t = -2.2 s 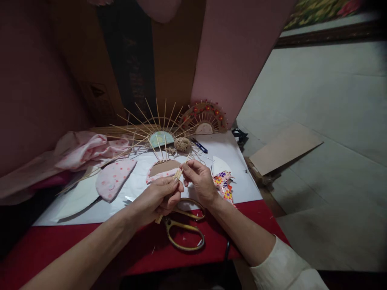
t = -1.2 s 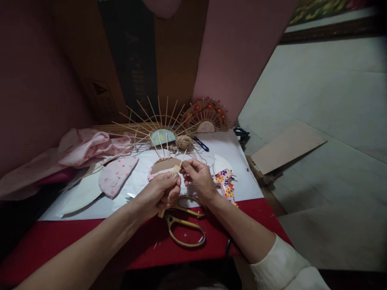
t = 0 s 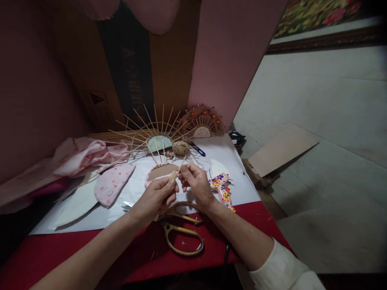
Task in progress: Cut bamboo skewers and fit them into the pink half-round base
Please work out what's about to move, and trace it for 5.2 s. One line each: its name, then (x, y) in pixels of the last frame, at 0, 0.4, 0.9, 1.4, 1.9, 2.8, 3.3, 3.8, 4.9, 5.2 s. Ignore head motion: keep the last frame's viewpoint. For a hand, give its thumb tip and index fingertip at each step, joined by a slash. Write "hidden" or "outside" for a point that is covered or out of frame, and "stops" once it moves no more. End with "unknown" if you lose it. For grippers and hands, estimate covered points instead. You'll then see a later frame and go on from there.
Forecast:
bundle of short bamboo skewers: (167, 190) (168, 192) (167, 198) (166, 200) (166, 199) (168, 197) (168, 197) (157, 187) (153, 179) (154, 179)
left hand: (178, 179)/(178, 191) (179, 179)/(181, 191) (180, 181)/(182, 190) (179, 182)/(182, 190) (179, 182)/(183, 190) (177, 184)/(180, 192) (178, 183)/(181, 192) (164, 172)/(164, 177) (160, 166)/(160, 176) (162, 166)/(163, 178)
right hand: (181, 167)/(181, 175) (181, 169)/(182, 176) (180, 169)/(181, 177) (180, 171)/(182, 177) (181, 170)/(183, 177) (181, 170)/(182, 176) (181, 170)/(182, 177) (173, 182)/(174, 181) (174, 227)/(177, 218) (188, 231)/(177, 219)

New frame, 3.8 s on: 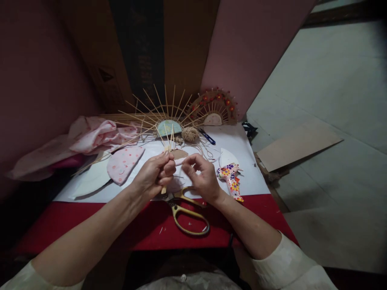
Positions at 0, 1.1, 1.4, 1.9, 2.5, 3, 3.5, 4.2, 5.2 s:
bundle of short bamboo skewers: (166, 169) (162, 160) (164, 160) (164, 159) (171, 168) (168, 167) (166, 165) (167, 164) (168, 161)
gold-handled scissors: (174, 205) (172, 202) (173, 199) (229, 186) (211, 183) (202, 182) (200, 180) (199, 178) (201, 182)
left hand: (173, 156)/(173, 160) (171, 148)/(170, 158) (173, 148)/(173, 160) (174, 149)/(173, 163) (184, 165)/(180, 180) (181, 166)/(175, 180) (183, 164)/(172, 179) (181, 162)/(172, 178) (178, 161)/(170, 177)
right hand: (182, 166)/(184, 165) (181, 208)/(184, 200) (194, 212)/(184, 201) (234, 199)/(217, 182) (209, 200)/(203, 188) (196, 198)/(197, 186) (192, 192)/(196, 186) (190, 192)/(194, 182) (184, 198)/(195, 186)

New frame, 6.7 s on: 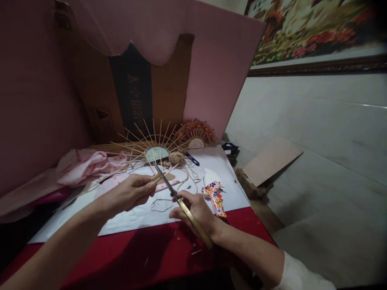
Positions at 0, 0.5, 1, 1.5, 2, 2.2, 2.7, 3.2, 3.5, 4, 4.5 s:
bundle of short bamboo skewers: (149, 182) (149, 191) (145, 176) (152, 179) (158, 181) (164, 183) (166, 185) stops
gold-handled scissors: (181, 203) (186, 200) (180, 215) (155, 209) stops
left hand: (161, 181)/(151, 196) (158, 190)/(151, 205) (154, 172)/(151, 184) (155, 164)/(158, 166) (163, 171)/(164, 177) (167, 173)/(171, 179) (171, 178)/(174, 179) (170, 179)/(174, 182) (169, 179)/(175, 180) (171, 182)/(174, 188) (174, 181)/(176, 187)
right hand: (169, 215)/(172, 206) (172, 211)/(180, 202) (179, 230)/(182, 210) (164, 214)/(159, 207) (162, 197)/(164, 199) (169, 193)/(171, 204) (170, 191)/(174, 205) (172, 190)/(176, 204) (172, 191)/(175, 204) (174, 193)/(171, 203) (174, 193)/(173, 206)

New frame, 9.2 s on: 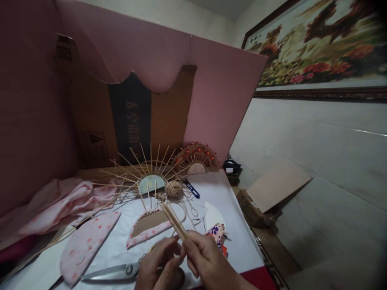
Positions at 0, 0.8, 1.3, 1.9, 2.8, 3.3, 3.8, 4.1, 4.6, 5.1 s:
bundle of short bamboo skewers: (175, 224) (160, 230) (171, 262) (165, 256) (162, 235) (165, 236) (172, 255) (170, 254) (168, 253) (165, 245)
right hand: (183, 239)/(186, 259) (170, 244)/(171, 260) (177, 256)/(174, 264) (179, 261)/(173, 270) (172, 259)/(169, 268) (171, 256)/(170, 270) (175, 262)/(172, 272) (174, 262)/(169, 272) (173, 261)/(169, 273) (174, 257)/(171, 262)

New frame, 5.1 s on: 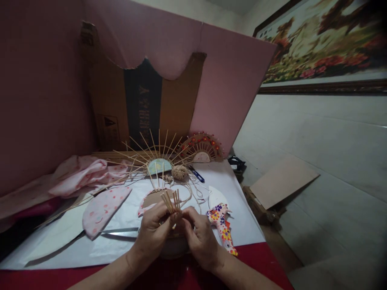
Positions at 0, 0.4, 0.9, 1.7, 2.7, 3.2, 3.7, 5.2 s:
bundle of short bamboo skewers: (173, 209) (161, 199) (157, 191) (162, 196) (164, 196) (163, 194) (164, 196) (169, 195)
single short bamboo skewer: hidden (192, 195) (169, 186) (202, 143) (194, 143) (194, 146) (193, 145) hidden
left hand: (179, 213)/(182, 217) (174, 205)/(177, 204) (168, 190)/(170, 195) (173, 197)/(174, 193) (172, 198)/(175, 193) (172, 196)/(175, 194) (173, 198)/(175, 196) (178, 200)/(177, 206)
right hand: (181, 219)/(177, 224) (191, 198)/(189, 206) (175, 200)/(176, 207) (198, 149)/(198, 150) (193, 147)/(194, 144) (194, 148)/(194, 145) (193, 148)/(194, 146) (178, 210)/(177, 216)

